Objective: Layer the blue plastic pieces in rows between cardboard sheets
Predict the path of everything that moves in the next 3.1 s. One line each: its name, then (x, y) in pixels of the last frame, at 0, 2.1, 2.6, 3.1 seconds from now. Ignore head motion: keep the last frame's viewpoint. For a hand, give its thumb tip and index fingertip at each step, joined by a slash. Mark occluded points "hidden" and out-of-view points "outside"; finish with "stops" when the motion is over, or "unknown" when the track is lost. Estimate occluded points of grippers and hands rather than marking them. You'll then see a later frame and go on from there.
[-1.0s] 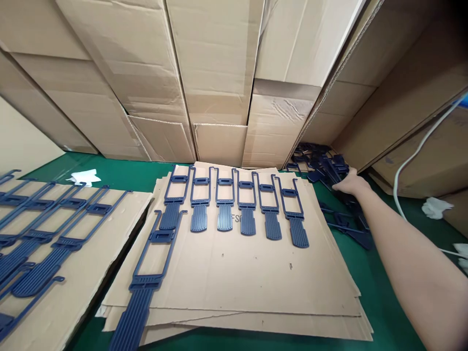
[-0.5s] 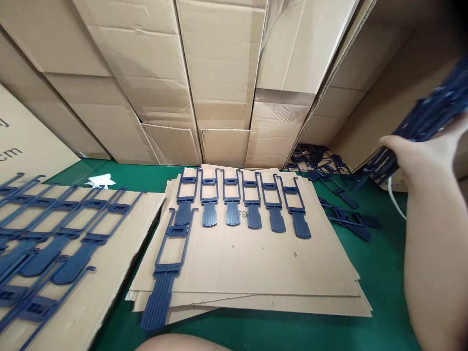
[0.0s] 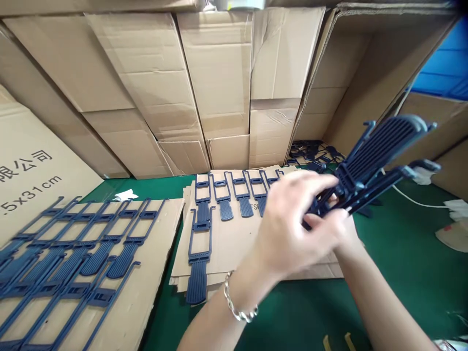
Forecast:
bunch of blue plastic pieces: (358, 177) (246, 176) (231, 174) (259, 182)
small stack of blue plastic pieces: (355, 204) (355, 204) (344, 191) (331, 174)
left hand: (341, 222)/(330, 185) (252, 164)/(245, 165) (238, 165)/(224, 161) (268, 169)/(252, 161)

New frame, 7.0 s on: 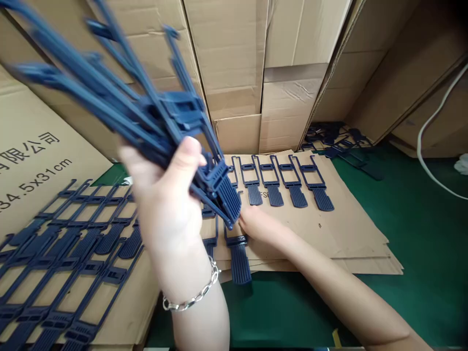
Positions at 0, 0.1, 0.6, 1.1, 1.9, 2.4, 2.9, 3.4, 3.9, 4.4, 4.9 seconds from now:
bunch of blue plastic pieces: (157, 132) (220, 143) (263, 163) (165, 139) (191, 138) (245, 160) (250, 135) (231, 129) (217, 127) (222, 131) (222, 133)
blue plastic piece with ribbed tab: hidden hidden hidden hidden hidden hidden hidden (307, 207) (300, 242) (289, 240) (289, 239)
left hand: (212, 142)/(175, 127) (236, 147)/(209, 122) (272, 164)/(250, 129) (193, 157)/(145, 115) (216, 157)/(179, 116) (251, 153)/(236, 130) (265, 153)/(238, 111) (239, 153)/(215, 112) (228, 152)/(204, 112) (231, 155)/(209, 114) (229, 156)/(210, 117)
right hand: (245, 218)/(236, 209) (254, 208)/(243, 206) (264, 187)/(266, 156) (250, 232)/(263, 196) (248, 236)/(265, 210) (267, 180)/(271, 194) (256, 196)/(254, 170) (302, 214)/(304, 205) (297, 250)/(306, 231) (288, 244)/(293, 227) (286, 240)/(291, 220)

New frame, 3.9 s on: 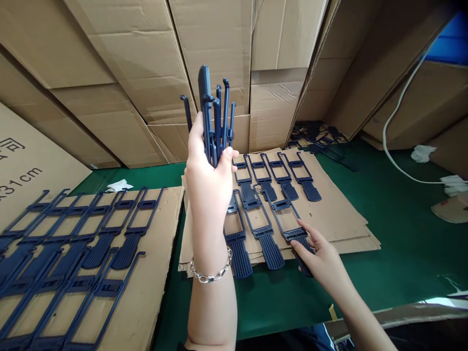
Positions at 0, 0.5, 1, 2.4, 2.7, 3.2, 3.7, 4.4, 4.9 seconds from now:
bunch of blue plastic pieces: (215, 127) (219, 130) (219, 133) (216, 128) (224, 132) (267, 141) (237, 131) (214, 129) (215, 128)
blue plastic piece with ribbed tab: (295, 232) (284, 232) (285, 231) (282, 232) stops
blue plastic piece with ribbed tab: hidden hidden hidden hidden hidden hidden (322, 199) (314, 232) (310, 230)
left hand: (226, 151)/(202, 113) (229, 154)/(207, 114) (227, 155)/(207, 117) (225, 153)/(204, 115) (232, 155)/(215, 119) (282, 158)/(259, 121) (251, 153)/(228, 117) (230, 149)/(201, 112) (231, 150)/(202, 114)
right hand: (293, 240)/(299, 221) (285, 235)/(287, 219) (282, 231)/(284, 213) (252, 237)/(250, 214) (251, 234)/(250, 211) (258, 213)/(266, 179) (314, 217)/(326, 192) (313, 240)/(321, 222) (313, 237)/(319, 223)

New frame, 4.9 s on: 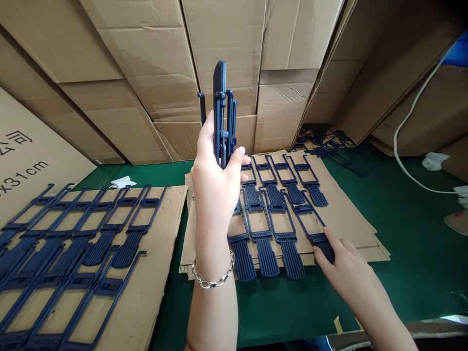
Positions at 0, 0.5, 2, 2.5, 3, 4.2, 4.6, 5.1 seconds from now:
bunch of blue plastic pieces: (224, 127) (223, 126) (310, 169) (301, 161) (239, 134) (234, 140) (237, 140) (250, 147)
left hand: (240, 150)/(212, 112) (241, 150)/(215, 111) (335, 169)/(315, 146) (316, 159)/(302, 141) (252, 151)/(242, 126) (248, 159)/(237, 137) (254, 159)/(241, 136) (258, 161)/(253, 143)
right hand: (319, 244)/(325, 229) (318, 241)/(327, 221) (303, 227)/(304, 199) (280, 242)/(292, 215) unknown

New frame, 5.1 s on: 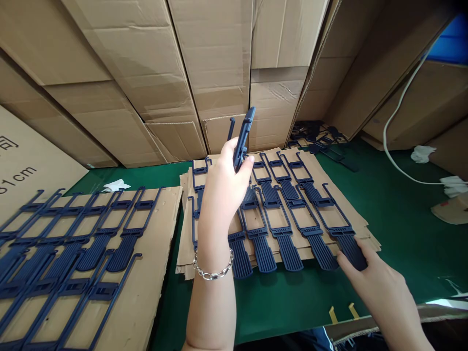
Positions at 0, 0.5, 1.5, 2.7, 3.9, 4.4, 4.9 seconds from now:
bunch of blue plastic pieces: (241, 146) (256, 151) (257, 153) (461, 237) (375, 199) (399, 196) (399, 196)
blue plastic piece with ribbed tab: (341, 230) (350, 245) (349, 244) hidden (326, 228) (326, 230) (331, 234)
left hand: (249, 160)/(244, 142) (257, 163)/(256, 145) (257, 164)/(256, 145) (413, 256)/(449, 221) unknown
right hand: (339, 250)/(354, 240) (351, 266)/(363, 259) (350, 267)/(363, 258) unknown

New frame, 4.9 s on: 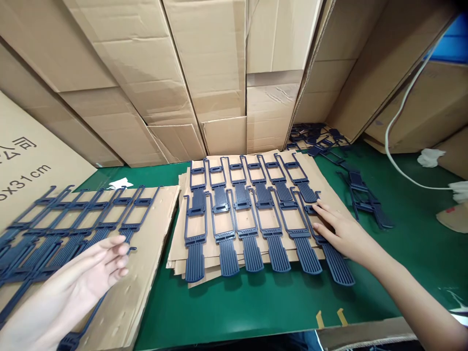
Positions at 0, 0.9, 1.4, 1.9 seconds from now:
blue plastic piece with ribbed tab: (224, 235) (224, 235) (229, 242) (239, 260)
blue plastic piece with ribbed tab: (247, 232) (247, 232) (253, 236) (266, 253)
blue plastic piece with ribbed tab: (271, 231) (271, 231) (278, 234) (291, 252)
blue plastic piece with ribbed tab: (299, 233) (299, 233) (304, 234) (321, 250)
blue plastic piece with ribbed tab: (326, 238) (326, 235) (332, 234) (353, 253)
flat cardboard sheet: (264, 206) (265, 206) (268, 207) (274, 215)
left hand: (104, 246)/(119, 239) (175, 223)/(178, 211) (165, 238)/(176, 218) (166, 236)/(178, 230)
right hand: (315, 222)/(313, 206) (323, 201)/(322, 189) (332, 197)/(328, 193) (354, 203)/(348, 201)

